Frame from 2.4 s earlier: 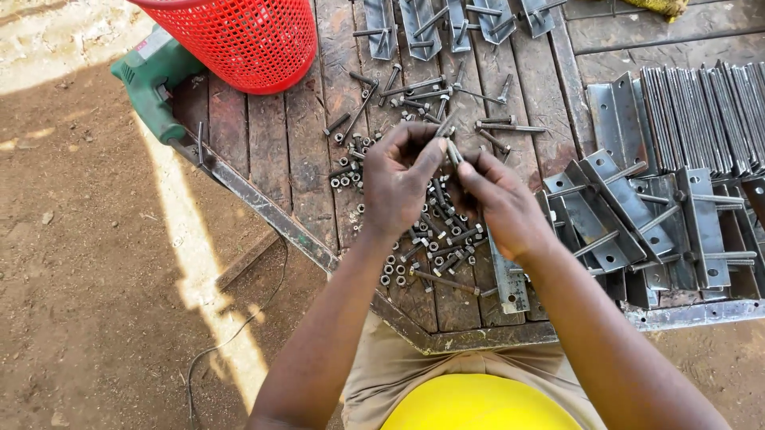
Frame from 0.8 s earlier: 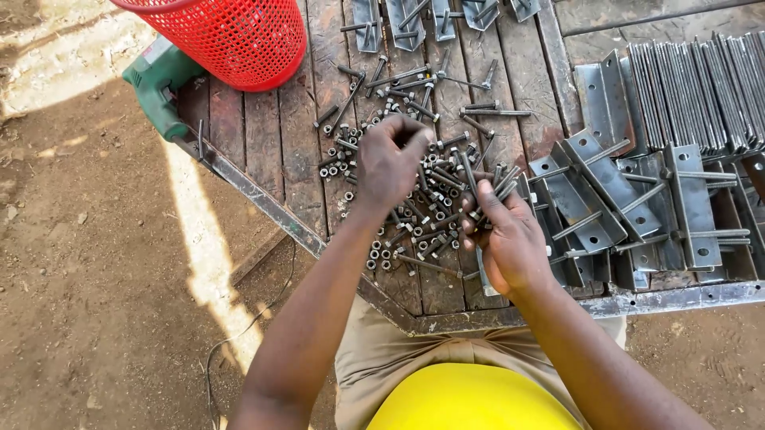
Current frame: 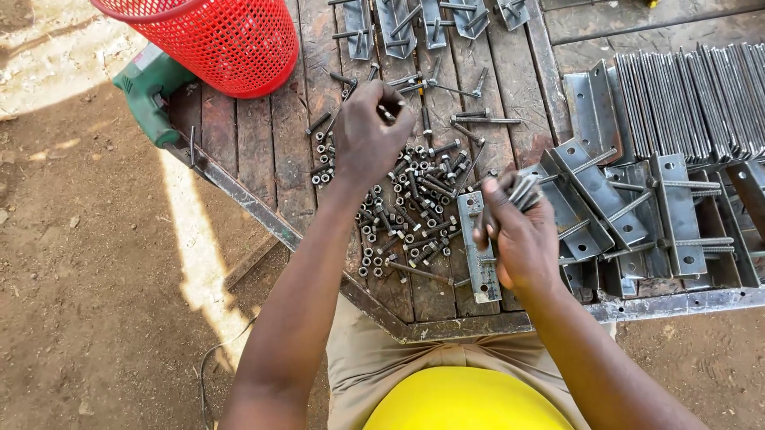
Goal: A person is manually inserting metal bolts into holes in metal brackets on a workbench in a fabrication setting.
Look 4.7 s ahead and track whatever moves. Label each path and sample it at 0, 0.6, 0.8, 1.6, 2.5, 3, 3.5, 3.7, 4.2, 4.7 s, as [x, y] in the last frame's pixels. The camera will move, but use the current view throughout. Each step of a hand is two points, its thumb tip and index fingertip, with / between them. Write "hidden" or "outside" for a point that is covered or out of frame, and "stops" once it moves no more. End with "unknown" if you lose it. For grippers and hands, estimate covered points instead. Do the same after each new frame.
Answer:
bunch of long steel bolts: [519, 196] [485, 205] [485, 204] [494, 198] [462, 216] [490, 208] [509, 196] [462, 219] [458, 241] [458, 228]
left hand: [406, 116]/[403, 114] [399, 139]/[405, 146] [394, 139]/[399, 149] [451, 217]/[474, 200] [456, 198]/[439, 194] [403, 86]/[402, 98] [445, 178]/[445, 169] [445, 210]/[442, 203] [357, 104]/[359, 101] [361, 83]/[357, 91]
right hand: [493, 180]/[494, 194] [472, 183]/[442, 174] [480, 179]/[453, 175] [478, 197]/[486, 190] [444, 219]/[430, 224] [474, 202]/[465, 202] [506, 181]/[487, 177] [455, 210]/[443, 208] [445, 236]/[445, 230] [448, 220]/[442, 213]

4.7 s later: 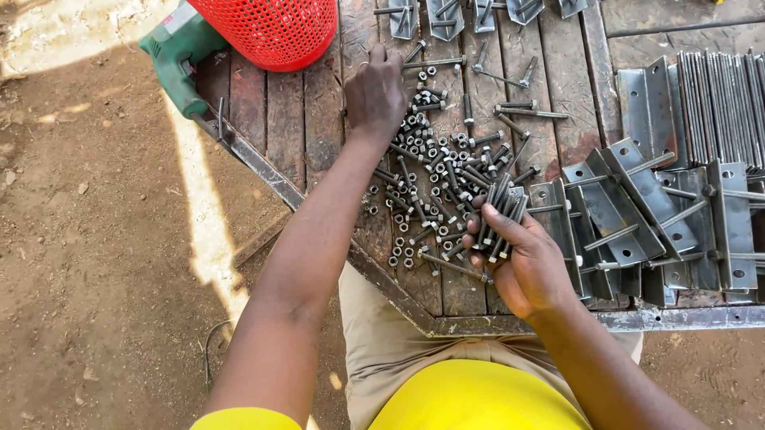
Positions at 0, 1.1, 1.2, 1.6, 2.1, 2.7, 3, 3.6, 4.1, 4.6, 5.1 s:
bunch of long steel bolts: [500, 221] [492, 231] [479, 241] [507, 241] [507, 240] [511, 240] [543, 234] [575, 239] [578, 238] [583, 241] [573, 240]
pile of loose nuts and bolts: [433, 177] [433, 177] [433, 177] [433, 177] [433, 177] [431, 184] [415, 169] [427, 169] [407, 161] [406, 143] [401, 142]
left hand: [399, 62]/[394, 70] [454, 201]/[460, 190] [465, 222]/[465, 219] [367, 145]/[369, 130] [357, 143]/[361, 132] [418, 160]/[422, 145] [461, 213]/[506, 186] [423, 161]/[427, 158] [467, 291]/[487, 263] [435, 204]/[451, 186] [492, 215]/[494, 188]
right hand: [491, 211]/[482, 203] [491, 202]/[471, 201] [487, 213]/[466, 220] [499, 233]/[491, 225] [495, 239]/[487, 226] [502, 233]/[495, 223] [534, 225]/[531, 224] [564, 227]/[560, 226] [569, 223]/[567, 225] [575, 227]/[573, 227] [565, 226]/[564, 232]

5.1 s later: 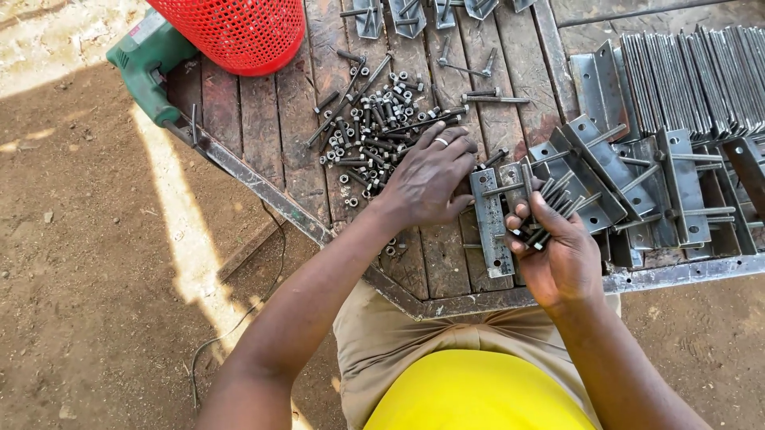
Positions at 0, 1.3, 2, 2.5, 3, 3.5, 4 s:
bunch of long steel bolts: [545, 210] [468, 239] [475, 239] [476, 242] [476, 242] [476, 243] [482, 238]
pile of loose nuts and bolts: [377, 134] [372, 129] [372, 127] [376, 124] [380, 149] [381, 151] [372, 133]
left hand: [469, 197]/[469, 172] [420, 160]/[434, 152] [448, 161]/[457, 154] [462, 112]/[471, 123] [442, 104]/[447, 104] [410, 124]/[411, 131] [408, 258]/[433, 224]
right hand: [536, 197]/[536, 203] [460, 251]/[464, 232] [465, 249]/[468, 233] [467, 248]/[472, 245] [467, 251]/[470, 245] [469, 252]/[470, 244] [470, 249]/[465, 234]

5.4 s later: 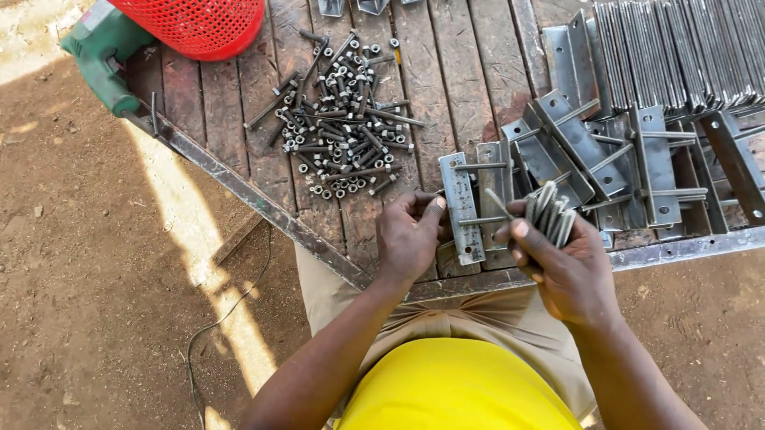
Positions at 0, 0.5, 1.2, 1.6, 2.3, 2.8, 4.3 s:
bunch of long steel bolts: [545, 217] [615, 211] [710, 195] [703, 190] [657, 146] [553, 130] [500, 186]
rusty steel angle bracket: [570, 62] [570, 62] [568, 72] [574, 70] [498, 96] [483, 156] [454, 167]
left hand: [440, 202]/[441, 202] [446, 175]/[440, 170] [569, 69]/[568, 65] [594, 56]/[575, 55] [481, 80]/[497, 69] [463, 136]/[471, 124] [438, 156]/[439, 144]
right hand: [515, 225]/[513, 209] [581, 207]/[574, 197] [677, 194]/[667, 179] [666, 188]/[654, 173] [625, 146]/[612, 134] [509, 135]/[524, 118] [484, 184]/[492, 189]

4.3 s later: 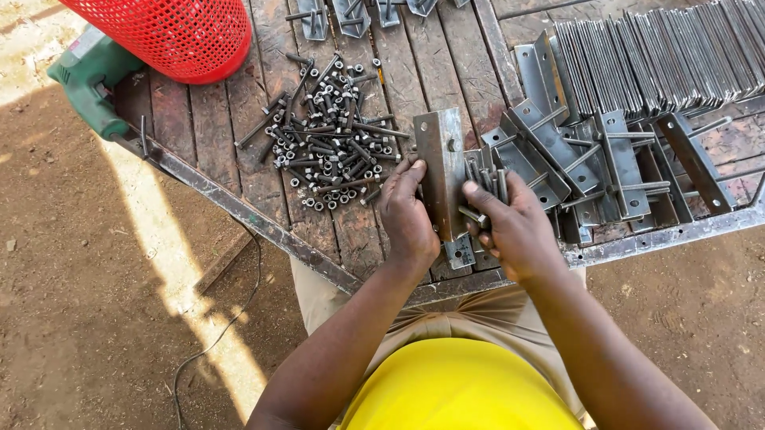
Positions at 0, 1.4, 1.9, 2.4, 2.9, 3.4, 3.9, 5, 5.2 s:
bunch of long steel bolts: [485, 189] [611, 189] [623, 188] [649, 174] [665, 177] [678, 160] [626, 142] [529, 200] [521, 205]
rusty steel angle bracket: [441, 174] [496, 171] [534, 168] [520, 167] stops
gray steel angle bracket: [540, 79] [540, 79] [540, 79] [548, 82] [536, 83] [512, 55] [490, 136] [432, 171] [429, 170]
left hand: [426, 164]/[426, 154] [502, 155]/[502, 156] [537, 105]/[529, 124] [563, 80]/[548, 85] [562, 57]/[508, 55] [507, 36]/[506, 51] [480, 122]/[489, 128] [413, 154]/[426, 158] [413, 158]/[427, 160]
right hand: [471, 187]/[478, 192] [598, 178]/[586, 171] [611, 183]/[601, 158] [627, 178]/[637, 177] [621, 171]/[644, 173] [640, 162]/[640, 143] [584, 139]/[575, 134] [504, 211]/[490, 201] [499, 218]/[486, 211]

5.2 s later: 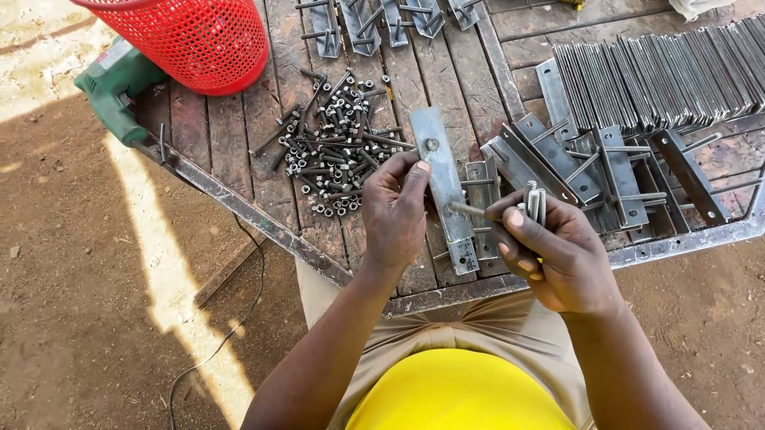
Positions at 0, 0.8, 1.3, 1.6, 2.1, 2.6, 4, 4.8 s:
bunch of long steel bolts: [531, 208] [533, 228] [611, 244] [635, 209] [661, 217] [694, 190] [637, 101] [571, 96]
gray steel angle bracket: [441, 176] [489, 199] [570, 165] [613, 160] [595, 160] stops
gray steel angle bracket: [556, 97] [556, 97] [556, 97] [556, 97] [557, 91] [543, 81] [552, 143] [516, 178]
left hand: [426, 163]/[440, 165] [474, 184]/[483, 185] [560, 147]/[568, 155] [609, 136]/[621, 131] [570, 80]/[568, 89] [559, 87]/[559, 93] [568, 139]/[557, 148] [529, 190]/[527, 199]
right hand: [510, 219]/[496, 213] [520, 222]/[505, 236] [561, 231]/[593, 203] [614, 189]/[626, 188] [633, 209]/[660, 210] [681, 179]/[679, 171] [621, 119]/[609, 109] [546, 101]/[556, 104]

